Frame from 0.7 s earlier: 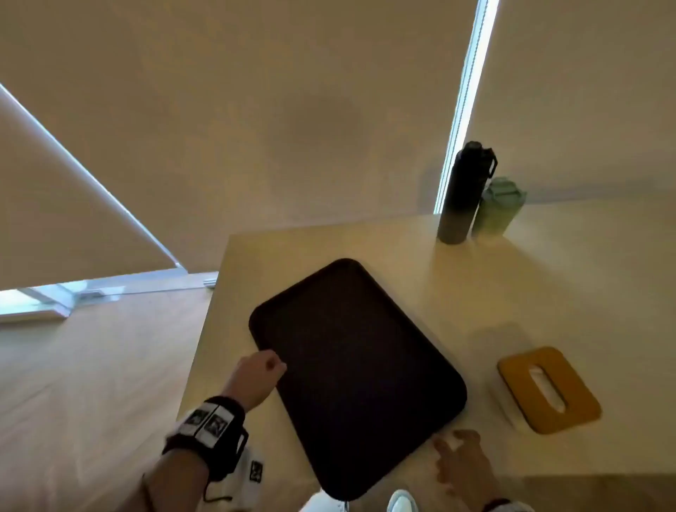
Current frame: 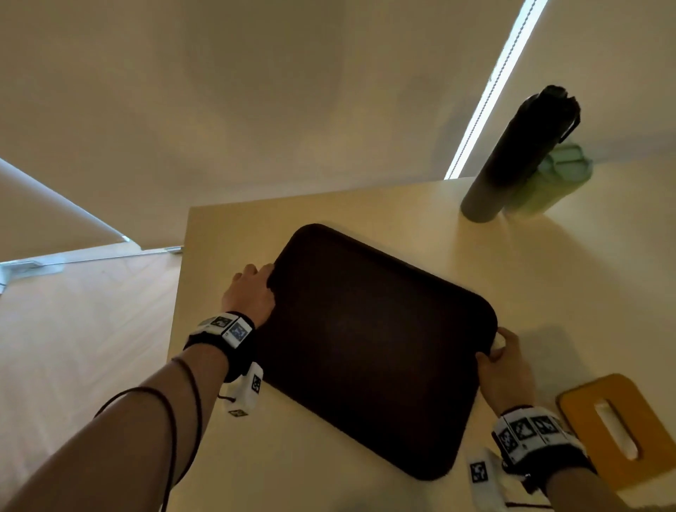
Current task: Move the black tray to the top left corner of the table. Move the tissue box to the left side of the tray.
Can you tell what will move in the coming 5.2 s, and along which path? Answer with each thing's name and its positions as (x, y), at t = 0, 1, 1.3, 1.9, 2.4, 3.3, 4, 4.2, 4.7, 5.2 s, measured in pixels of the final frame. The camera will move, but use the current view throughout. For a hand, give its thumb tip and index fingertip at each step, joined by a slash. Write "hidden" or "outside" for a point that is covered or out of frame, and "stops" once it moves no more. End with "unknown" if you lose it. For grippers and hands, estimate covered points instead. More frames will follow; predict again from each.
black tray: (372, 343) (362, 258) (360, 256) (358, 254) (360, 249) stops
tissue box with orange wooden lid: (618, 430) hidden hidden hidden hidden (618, 433) (394, 334) (281, 280) (206, 223) (201, 215)
left hand: (267, 288)/(272, 265) (258, 261)/(258, 233) (258, 258)/(257, 232) (257, 258)/(255, 232) (262, 250)/(253, 228) (595, 396)/(578, 391) (364, 307)/(372, 312) (250, 261)/(262, 267) (178, 208)/(188, 215) (176, 201)/(188, 208)
right hand: (481, 354)/(497, 332) (454, 219)/(452, 203) (451, 216)/(449, 199) (450, 214)/(448, 196) (451, 218)/(462, 204) (664, 443)/(645, 434) (435, 324)/(429, 323) (317, 267)/(318, 264) (229, 209)/(238, 214) (229, 209)/(225, 212)

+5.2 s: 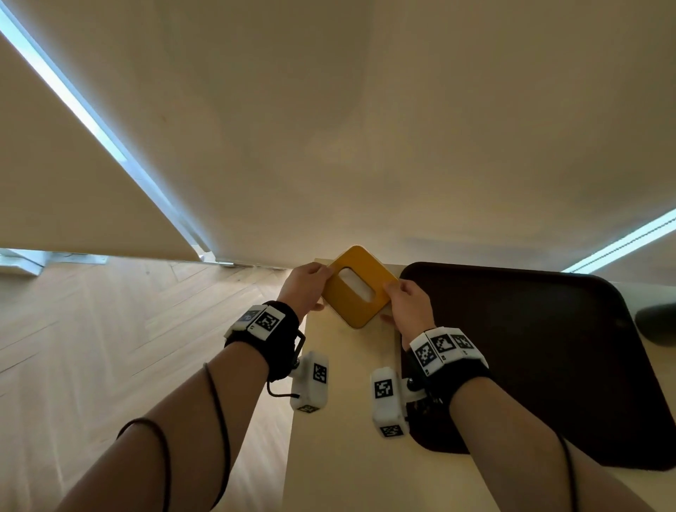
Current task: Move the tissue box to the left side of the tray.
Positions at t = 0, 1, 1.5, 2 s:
tissue box with orange wooden lid: (358, 286) (350, 276) stops
left hand: (331, 265)/(337, 273) (323, 287)/(317, 270) (319, 277)/(320, 257) (318, 278)/(320, 258)
right hand: (387, 283)/(384, 287) (381, 285)/(382, 273) stops

